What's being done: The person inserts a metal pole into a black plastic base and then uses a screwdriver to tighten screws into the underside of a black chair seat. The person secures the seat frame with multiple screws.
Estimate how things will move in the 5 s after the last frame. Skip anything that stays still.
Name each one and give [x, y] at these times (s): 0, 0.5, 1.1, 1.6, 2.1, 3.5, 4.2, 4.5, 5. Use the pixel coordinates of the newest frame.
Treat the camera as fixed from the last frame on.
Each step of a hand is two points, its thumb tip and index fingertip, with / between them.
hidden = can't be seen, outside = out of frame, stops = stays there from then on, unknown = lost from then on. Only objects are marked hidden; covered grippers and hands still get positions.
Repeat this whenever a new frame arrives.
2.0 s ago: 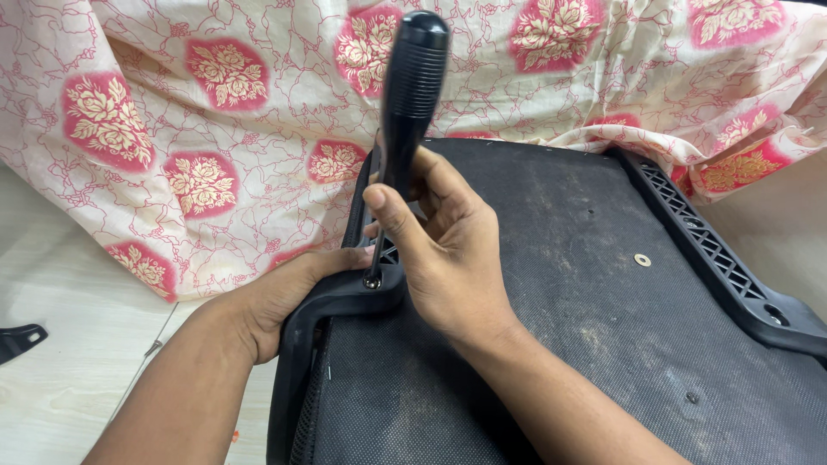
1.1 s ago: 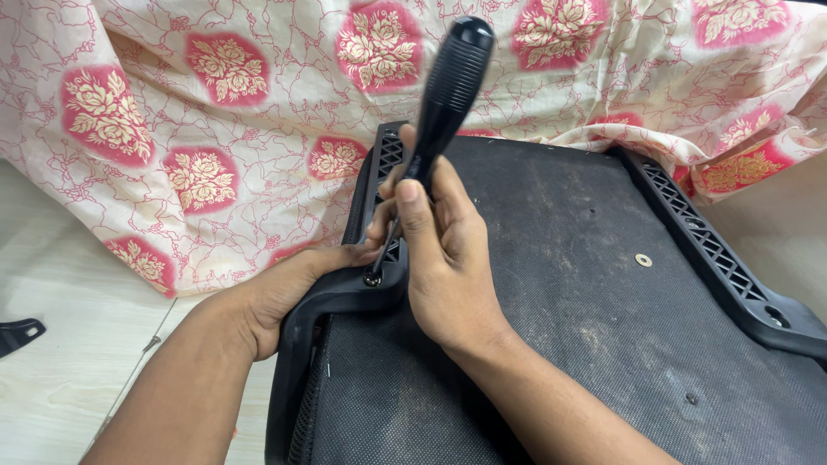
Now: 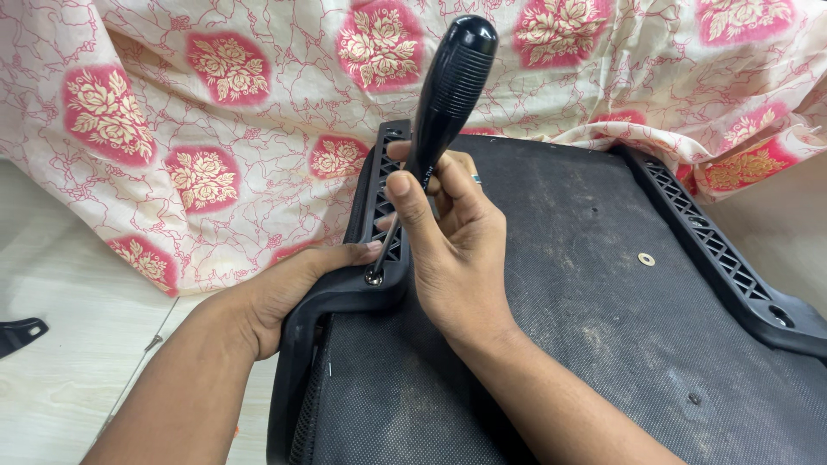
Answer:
black-handled screwdriver: [433, 134] [435, 131] [425, 130] [432, 131] [410, 131] [437, 134] [440, 140] [425, 138] [429, 139]
right hand: [394, 181]/[390, 151] [409, 174]/[394, 149] [388, 182]/[393, 147] [401, 177]/[385, 152] [378, 190]/[378, 154] [406, 180]/[389, 163] [408, 182]/[400, 148] [396, 187]/[397, 160] [392, 186]/[385, 155]

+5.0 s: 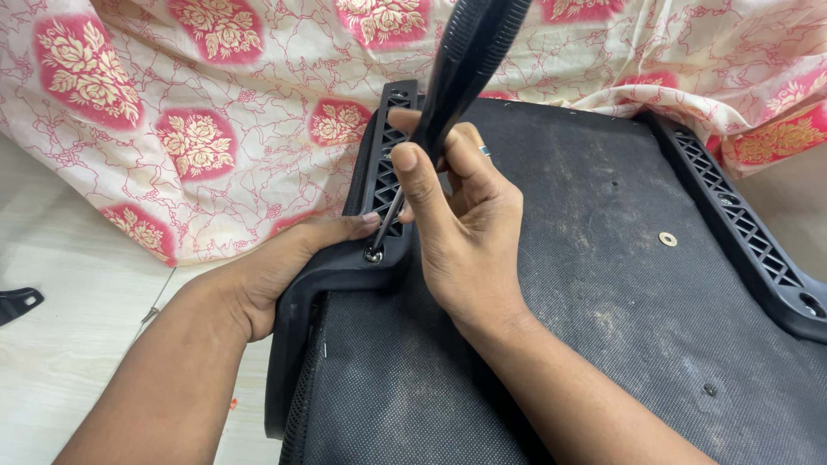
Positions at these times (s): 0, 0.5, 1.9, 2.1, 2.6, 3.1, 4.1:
black-handled screwdriver: [443, 101] [440, 99] [403, 91] [383, 91] [447, 94] [420, 94] [432, 103]
right hand: [399, 156]/[393, 120] [411, 157]/[418, 104] [380, 156]/[377, 110] [377, 158]/[353, 121] [397, 141]/[379, 129] [385, 158]/[376, 127] [381, 163]/[380, 113]

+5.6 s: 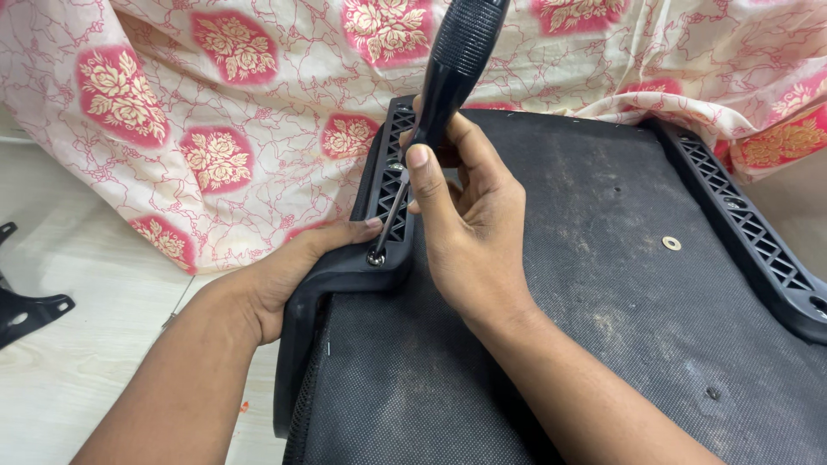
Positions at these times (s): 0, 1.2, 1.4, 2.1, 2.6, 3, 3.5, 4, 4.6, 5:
black-handled screwdriver: [439, 103] [427, 104] [440, 106] [440, 106] [424, 101] [418, 101] [412, 102] [439, 107] [451, 108] [440, 110]
left hand: [376, 226]/[390, 249] [377, 225]/[390, 244] [377, 225]/[389, 247] [375, 226]/[390, 246] [377, 227]/[392, 247] [376, 225]/[392, 243] [375, 224]/[390, 246] [378, 227]/[375, 237] [416, 213]/[357, 230] [365, 183]/[348, 238]
right hand: [410, 153]/[420, 105] [399, 156]/[417, 104] [414, 155]/[415, 105] [396, 165]/[402, 128] [397, 163]/[398, 124] [402, 167]/[398, 121] [397, 165]/[404, 109] [402, 166]/[405, 124] [401, 167]/[411, 124] [412, 160]/[426, 106]

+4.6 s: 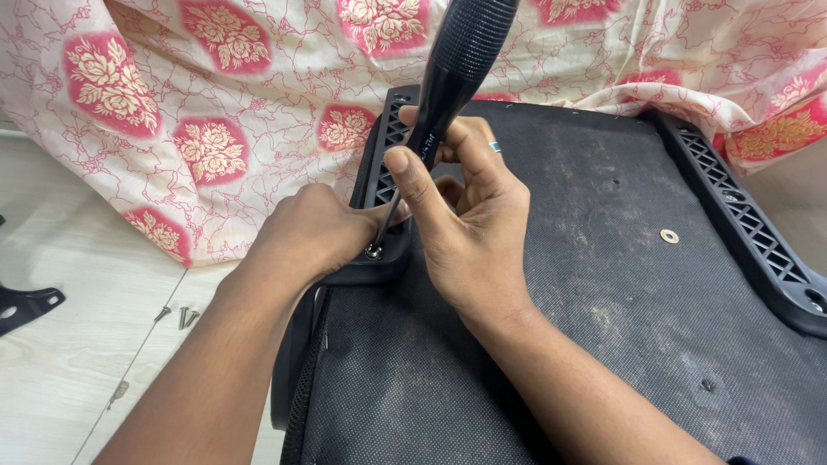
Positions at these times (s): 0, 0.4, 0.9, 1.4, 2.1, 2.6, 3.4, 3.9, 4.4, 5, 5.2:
black-handled screwdriver: [441, 102] [431, 105] [435, 102] [454, 104] [424, 100] [467, 114] [424, 101] [430, 104] [430, 101] [419, 99] [425, 95]
left hand: [412, 208]/[355, 226] [362, 180]/[347, 234] [348, 205]/[341, 239] [346, 203]/[335, 244] [342, 204]/[337, 242] [341, 201]/[328, 243] [342, 202]/[322, 245] [345, 204]/[326, 245] [347, 197]/[322, 245] stops
right hand: [393, 160]/[403, 119] [404, 154]/[418, 102] [392, 163]/[406, 108] [413, 150]/[425, 106] [392, 159]/[389, 114] [419, 141]/[400, 139] [399, 162]/[390, 111] [388, 161]/[395, 102] [417, 149]/[397, 120] [403, 147]/[406, 100] [389, 154]/[392, 116]

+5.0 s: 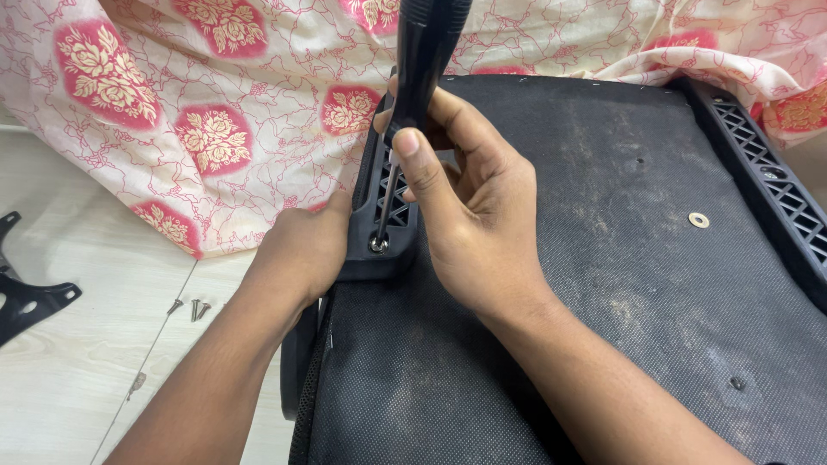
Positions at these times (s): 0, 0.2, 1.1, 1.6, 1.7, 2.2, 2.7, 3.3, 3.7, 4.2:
black-handled screwdriver: [415, 87] [421, 83] [419, 94] [431, 92] [429, 91] [418, 90] [416, 92] [408, 97] [408, 100] [415, 96]
left hand: [345, 191]/[329, 239] [344, 191]/[331, 242] [336, 199]/[329, 243] [363, 216]/[364, 217] [373, 229]/[376, 223] [391, 246]/[377, 238] [396, 234]/[388, 217] [402, 230]/[386, 232] [402, 232]/[389, 228] [402, 235]/[389, 235]
right hand: [398, 142]/[401, 88] [383, 151]/[386, 108] [394, 144]/[398, 86] [394, 145]/[419, 81] [392, 146]/[410, 90] [410, 143]/[400, 91] [385, 142]/[396, 89] [381, 161]/[401, 103] [402, 147]/[393, 99] [391, 146]/[392, 90]

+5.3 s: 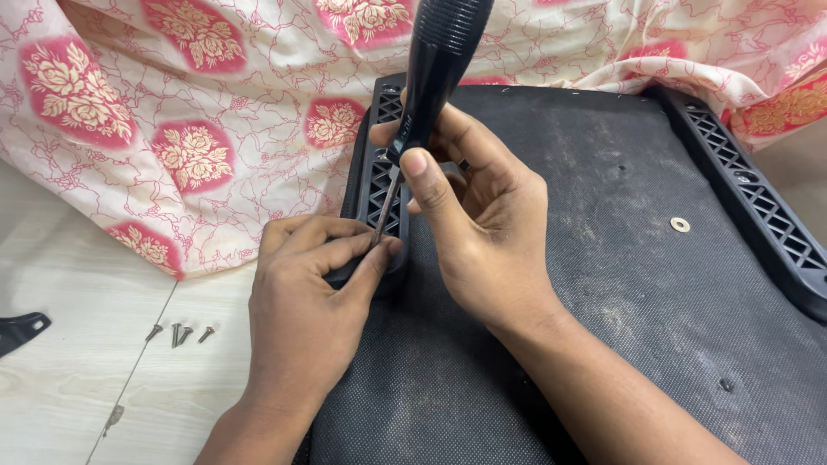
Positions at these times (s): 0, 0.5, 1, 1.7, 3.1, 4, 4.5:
left hand: [395, 249]/[382, 240] [396, 246]/[378, 239] [397, 249]/[381, 244] [393, 252]/[385, 242] [394, 254]/[377, 253] [395, 249]/[369, 259] [395, 250]/[369, 259]
right hand: [405, 154]/[403, 98] [404, 162]/[409, 100] [400, 162]/[405, 102] [392, 157]/[398, 97] [417, 155]/[421, 105] [392, 156]/[397, 107] [392, 156]/[401, 106]

